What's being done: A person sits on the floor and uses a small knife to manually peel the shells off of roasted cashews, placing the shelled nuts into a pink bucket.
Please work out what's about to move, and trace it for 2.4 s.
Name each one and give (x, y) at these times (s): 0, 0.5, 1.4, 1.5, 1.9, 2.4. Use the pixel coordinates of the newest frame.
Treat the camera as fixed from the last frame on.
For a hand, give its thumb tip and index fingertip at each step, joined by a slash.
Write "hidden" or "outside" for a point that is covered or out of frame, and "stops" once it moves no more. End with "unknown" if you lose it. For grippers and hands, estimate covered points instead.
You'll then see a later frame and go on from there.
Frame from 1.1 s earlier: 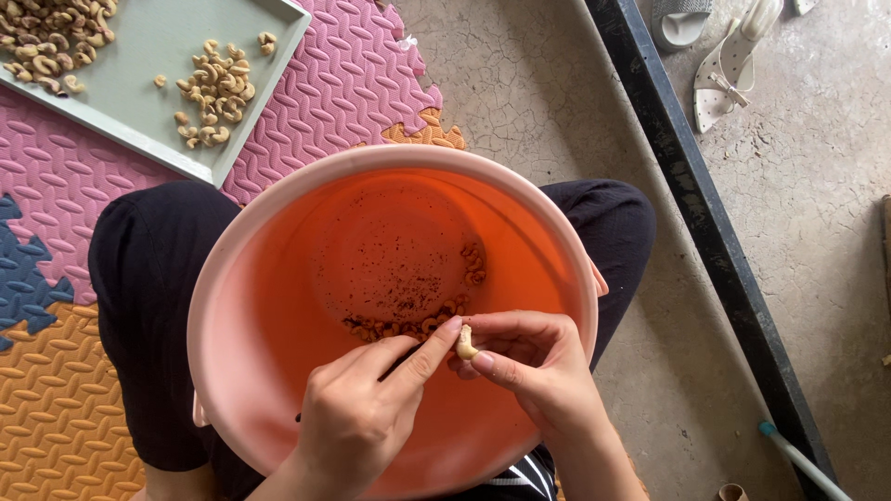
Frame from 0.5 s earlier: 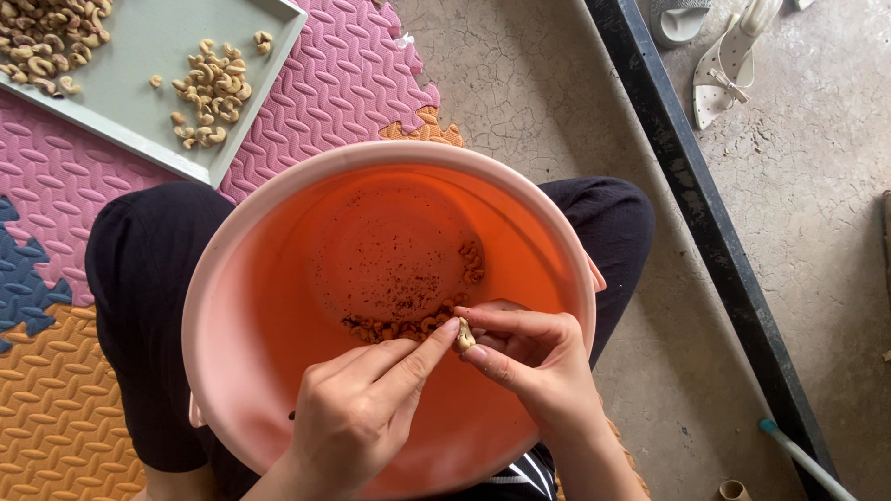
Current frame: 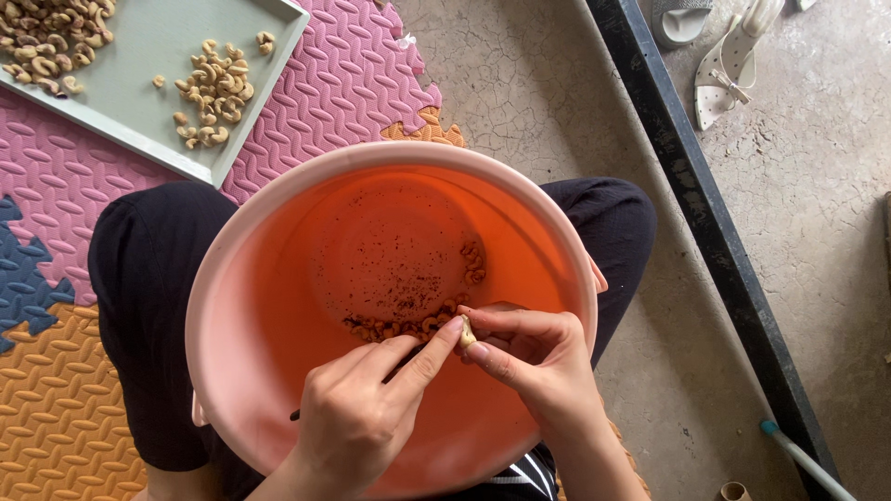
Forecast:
pale cashew nut: (466, 335) (466, 338) (464, 341) (462, 339) (452, 345) (446, 361)
left hand: (423, 351)/(455, 321) (430, 360)/(449, 326) (426, 356)/(450, 325) (426, 355)/(443, 322) (447, 365)/(441, 350) (444, 375)/(436, 368)
right hand: (467, 355)/(462, 315) (470, 358)/(461, 317) (467, 362)/(460, 319) (467, 362)/(459, 318) (460, 365)/(454, 322) (607, 444)/(605, 462)

